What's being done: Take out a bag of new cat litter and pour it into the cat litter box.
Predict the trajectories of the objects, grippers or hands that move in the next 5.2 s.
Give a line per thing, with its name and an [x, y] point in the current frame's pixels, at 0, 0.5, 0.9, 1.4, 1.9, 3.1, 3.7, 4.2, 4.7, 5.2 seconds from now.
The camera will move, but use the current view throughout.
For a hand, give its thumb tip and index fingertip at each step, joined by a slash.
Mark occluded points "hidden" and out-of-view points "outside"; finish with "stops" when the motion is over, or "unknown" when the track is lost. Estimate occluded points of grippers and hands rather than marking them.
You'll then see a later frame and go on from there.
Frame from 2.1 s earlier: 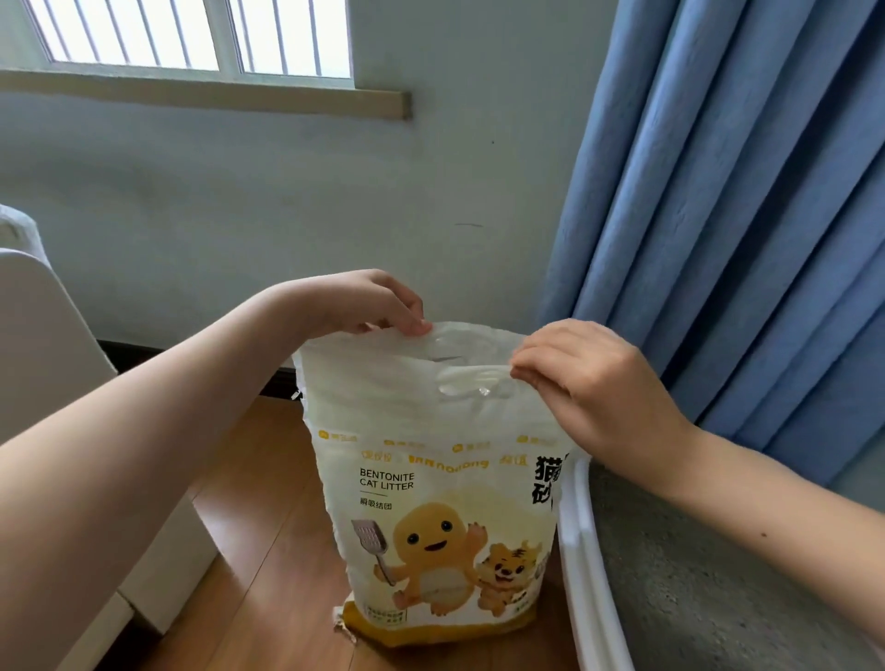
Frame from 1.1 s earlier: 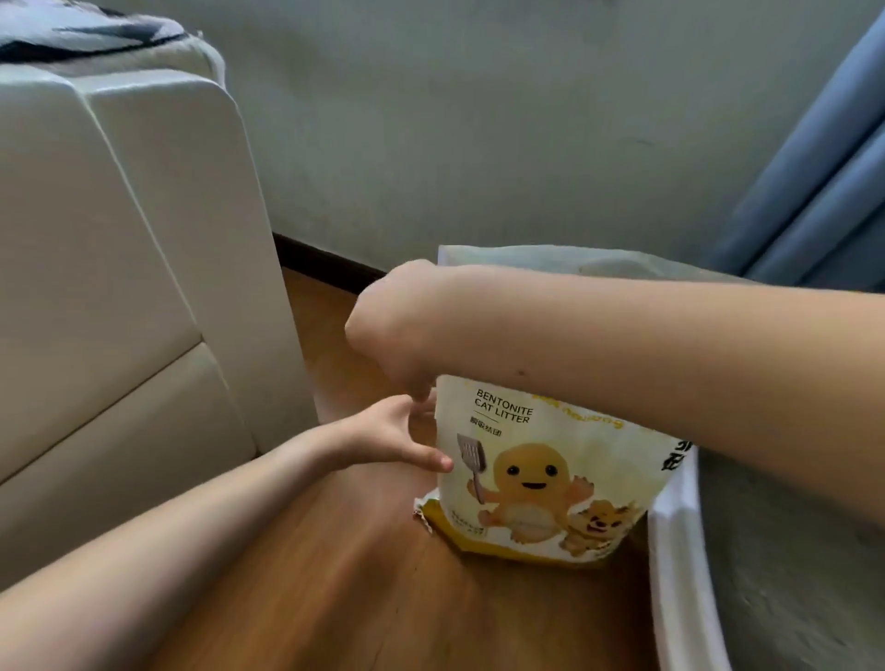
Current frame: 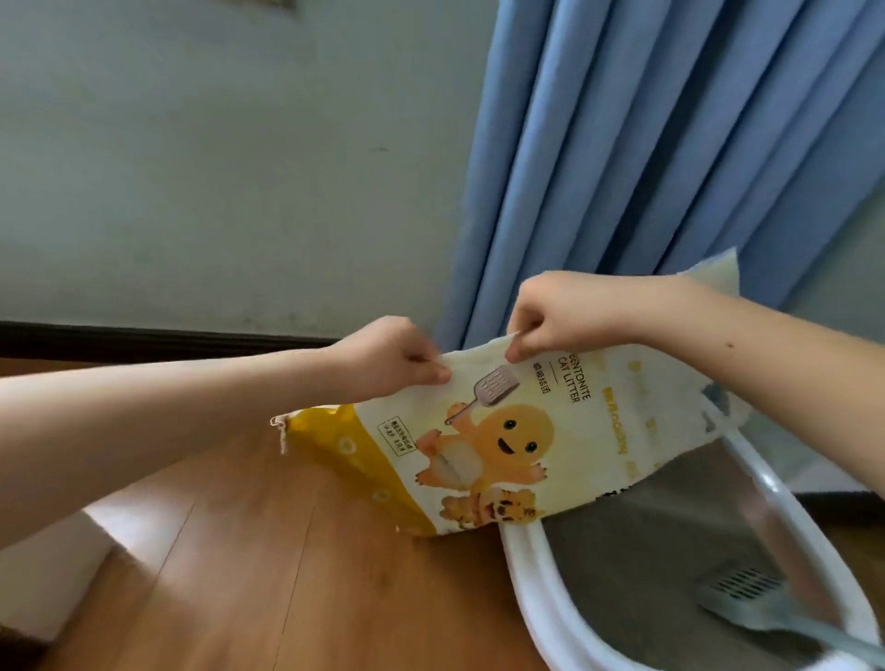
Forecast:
white and yellow cat litter bag: [532, 422] [576, 450] [576, 445] [571, 420] [560, 400] [527, 362] [523, 333] [524, 333] [514, 349] [489, 386]
left hand: [451, 368]/[440, 386] [497, 397]/[477, 402] [399, 445]/[376, 441] [393, 376]/[362, 372] [402, 323]/[377, 327] [420, 205]/[407, 217] [441, 159]/[417, 158] [445, 142]/[425, 150] [396, 209]/[367, 215] [397, 342]/[380, 337]
right hand: [500, 355]/[522, 368] [504, 390]/[527, 398] [496, 397]/[523, 406] [511, 360]/[557, 371] [527, 329]/[565, 356] [549, 270]/[581, 303] [568, 245]/[574, 281] [570, 240]/[568, 273] [533, 254]/[556, 283] [475, 314]/[511, 322]

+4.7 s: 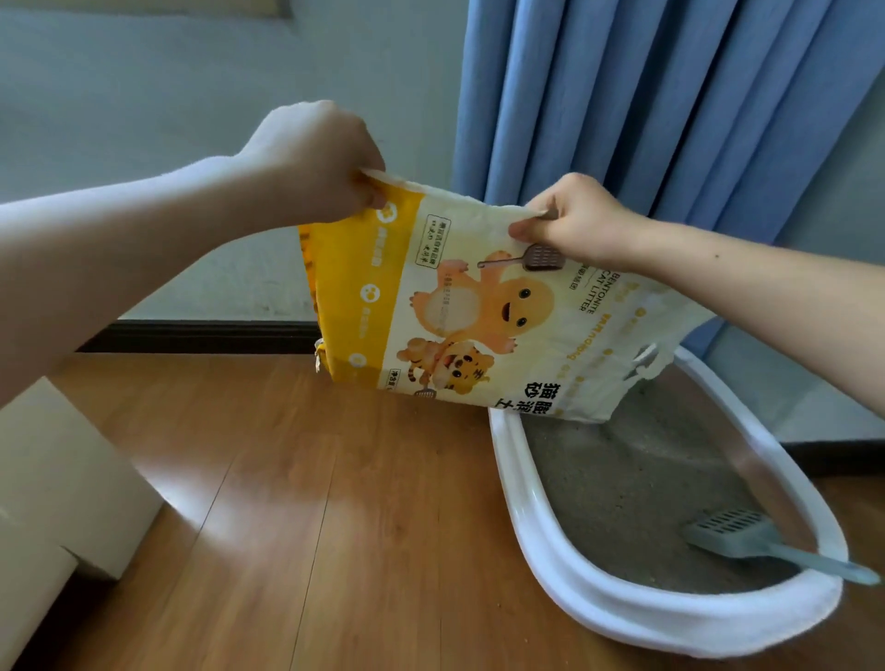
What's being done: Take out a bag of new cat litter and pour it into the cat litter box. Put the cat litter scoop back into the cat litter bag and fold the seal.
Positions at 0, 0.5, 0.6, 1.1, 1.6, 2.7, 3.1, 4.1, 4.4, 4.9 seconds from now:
white and yellow cat litter bag: [498, 311] [483, 348] [482, 350] [474, 369] [455, 370] [409, 322] [398, 332] [422, 317] stops
gray-blue slotted litter scoop: [761, 541] [761, 541] [761, 541] [761, 541] [761, 541] [761, 541] [761, 541] [761, 541] [748, 528] [609, 395]
left hand: [383, 189]/[359, 196] [392, 306]/[377, 302] [440, 319]/[416, 313] [435, 334]/[411, 344] [526, 264]/[496, 267] [328, 234]/[325, 248] [331, 254]/[326, 252] [581, 432]/[597, 405] [581, 451]/[593, 432] [558, 438]/[533, 447]
right hand: [504, 222]/[529, 248] [458, 278]/[489, 283] [447, 286]/[480, 287] [583, 300]/[596, 280] [513, 256]/[533, 244] [518, 193]/[513, 204] [504, 218]/[498, 227] [732, 525]/[744, 516] [768, 540]/[744, 505] [628, 401]/[611, 386]

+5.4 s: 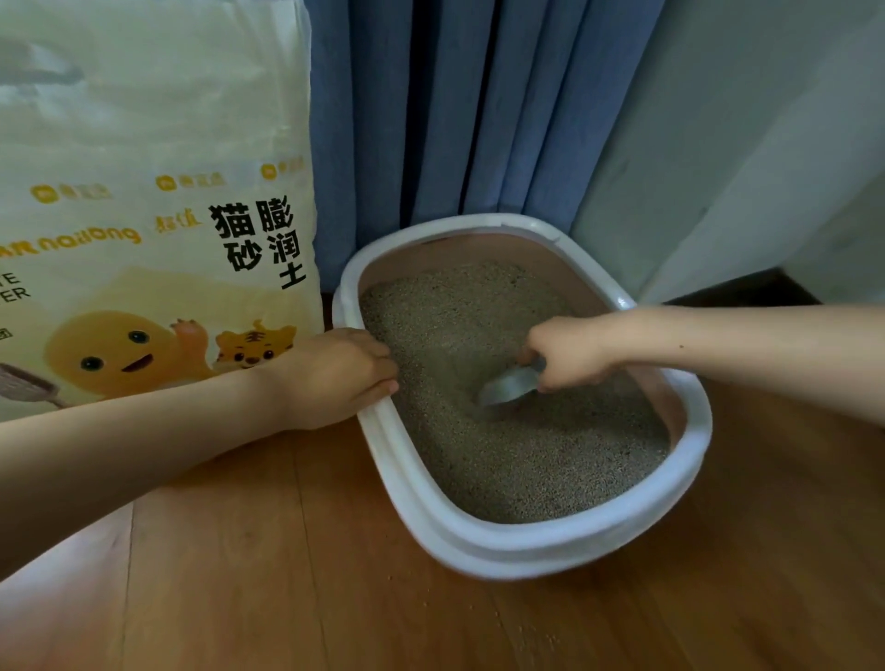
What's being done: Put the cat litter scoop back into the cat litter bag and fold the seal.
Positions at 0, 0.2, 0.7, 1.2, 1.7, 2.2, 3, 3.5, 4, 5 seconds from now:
white and yellow cat litter bag: [131, 242] [131, 242] [131, 242] [131, 242] [131, 242] [131, 242] [64, 308] [79, 303] [112, 304] [84, 299]
gray-blue slotted litter scoop: [514, 385] [524, 373] [452, 342] [473, 349] [456, 302] outside outside outside outside hidden
left hand: [404, 377]/[396, 389] [401, 379]/[400, 386] [390, 387]/[397, 378] [396, 379]/[404, 372] [383, 361]/[402, 330] [130, 55]/[161, 13] outside outside outside outside
right hand: [543, 380]/[536, 380] [552, 365]/[541, 364] [472, 344]/[468, 341] [499, 340]/[480, 337] [475, 287]/[474, 315] [479, 68]/[466, 116] outside outside/[238, 19] [103, 2]/[133, 36] [254, 61]/[251, 63]

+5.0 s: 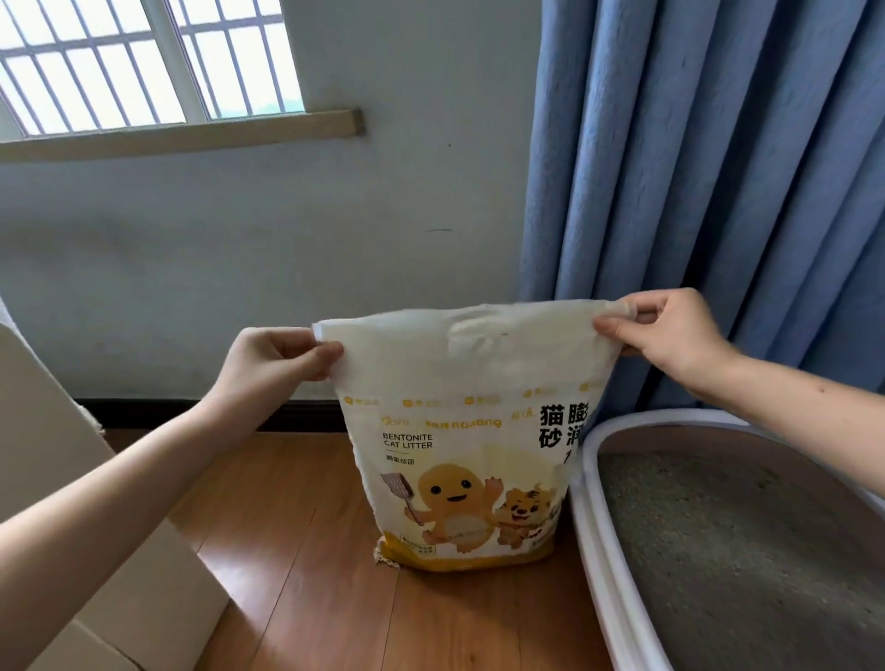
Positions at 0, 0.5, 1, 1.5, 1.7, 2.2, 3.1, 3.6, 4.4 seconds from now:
white and yellow cat litter bag: [463, 436] [473, 439] [479, 471] [472, 496] [468, 505] [485, 523] [470, 539] [479, 526] hidden
left hand: [340, 345]/[348, 344] [343, 339]/[344, 352] [440, 428]/[432, 386] [447, 429]/[433, 434] [442, 433]/[428, 451] [477, 537]/[462, 451] [418, 554]/[434, 495] [416, 514]/[459, 467] unknown
right hand: [592, 322]/[591, 323] [601, 327]/[602, 323] [587, 368]/[593, 351] [526, 424]/[545, 440] [521, 425]/[547, 451] [515, 464]/[536, 482] [527, 562]/[497, 494] [553, 527]/[524, 507] unknown

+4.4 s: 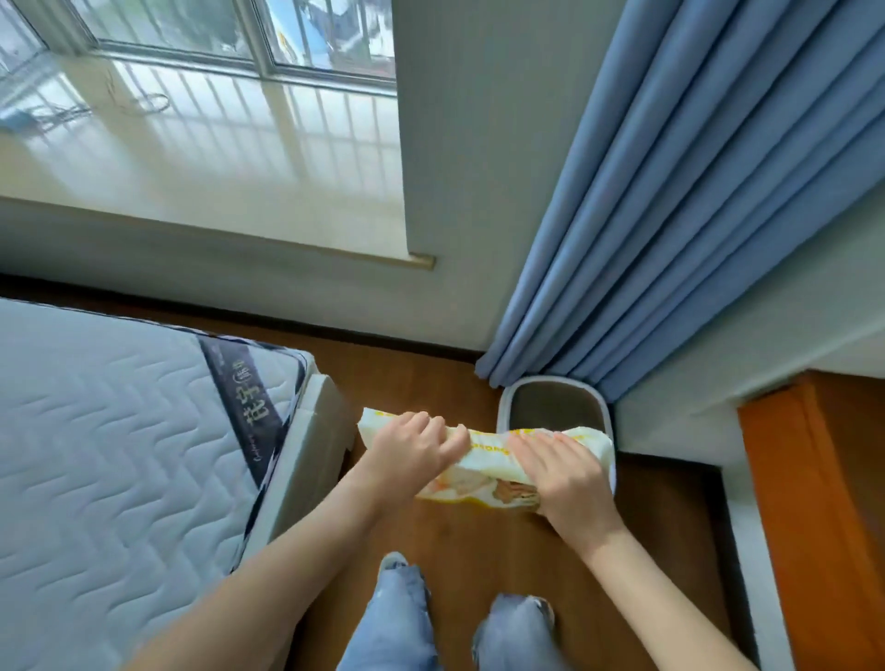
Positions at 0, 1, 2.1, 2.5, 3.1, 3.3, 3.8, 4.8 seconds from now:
white and yellow cat litter bag: [484, 463] outside hidden hidden hidden hidden hidden hidden
left hand: [425, 449]/[451, 434] outside unknown
right hand: [522, 458]/[514, 438] outside unknown

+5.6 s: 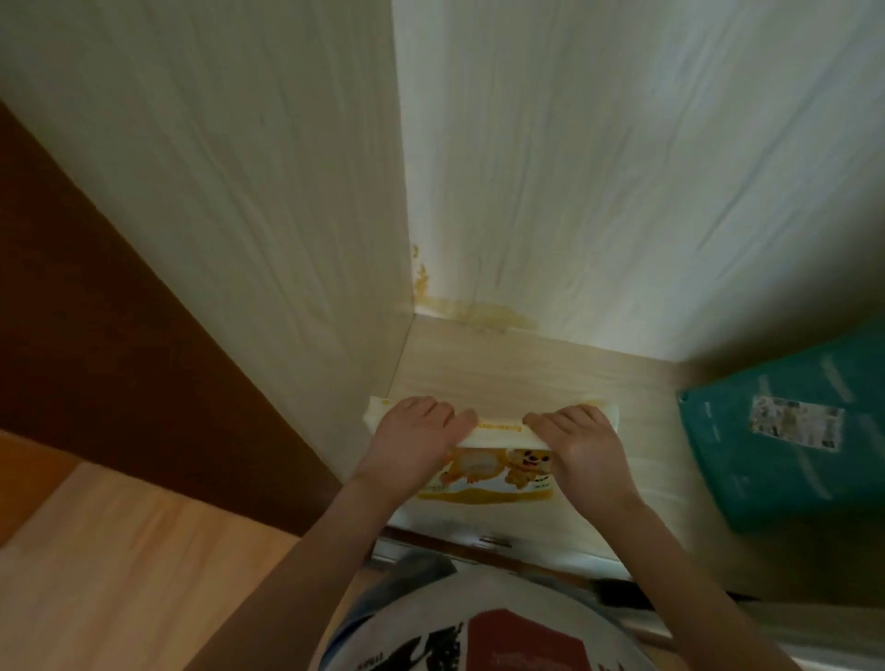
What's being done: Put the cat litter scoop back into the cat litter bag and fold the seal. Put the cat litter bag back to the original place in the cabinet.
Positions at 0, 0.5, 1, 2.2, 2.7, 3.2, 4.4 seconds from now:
white and yellow cat litter bag: [492, 448] [460, 417] [423, 390] [406, 369] [401, 364] [406, 364] [430, 396]
left hand: [434, 463]/[462, 419] [426, 470]/[432, 418] [401, 414]/[397, 389] [385, 402]/[382, 377] [405, 410]/[378, 382] [411, 383]/[385, 353] [473, 477]/[448, 429]
right hand: [559, 445]/[530, 421] [519, 400]/[485, 384] [441, 347]/[418, 356] [423, 335]/[402, 342] [423, 333]/[388, 324] [431, 348]/[403, 320] [517, 439]/[505, 394]

